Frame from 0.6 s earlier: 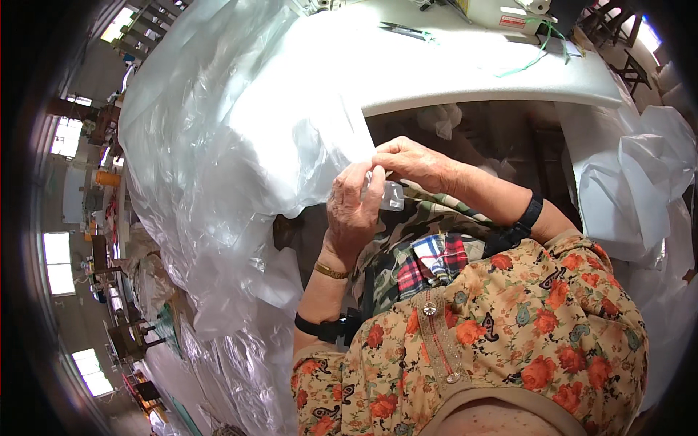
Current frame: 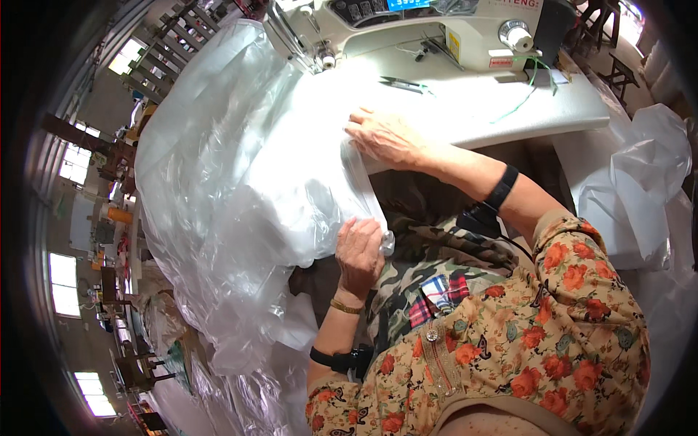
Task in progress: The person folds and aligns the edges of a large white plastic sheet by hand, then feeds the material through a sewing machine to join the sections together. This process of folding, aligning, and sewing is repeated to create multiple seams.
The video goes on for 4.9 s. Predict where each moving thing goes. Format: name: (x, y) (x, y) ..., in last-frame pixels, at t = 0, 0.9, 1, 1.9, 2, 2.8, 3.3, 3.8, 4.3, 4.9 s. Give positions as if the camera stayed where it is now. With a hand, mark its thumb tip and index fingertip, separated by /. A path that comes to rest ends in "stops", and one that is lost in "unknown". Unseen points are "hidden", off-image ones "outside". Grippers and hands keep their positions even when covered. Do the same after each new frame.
large translucent white plastic sheet: (249, 174) (217, 178) (217, 176) (206, 178) (205, 180) (204, 181) (206, 188) stops
left hand: (375, 244)/(381, 229) (334, 171)/(338, 168) (332, 165)/(336, 161) (318, 119)/(314, 130) (316, 119)/(314, 130) (320, 132)/(317, 127) (323, 123)/(313, 124) (320, 121)/(313, 119) (315, 134)/(320, 129) (312, 127)/(316, 125)
right hand: (355, 144)/(365, 140) (342, 136)/(346, 124) (341, 136)/(346, 125) (331, 126)/(331, 121) (330, 127)/(331, 122) (331, 122)/(333, 121) (331, 118)/(336, 114) (337, 118)/(339, 115) (340, 122)/(343, 120) (348, 120)/(344, 117)

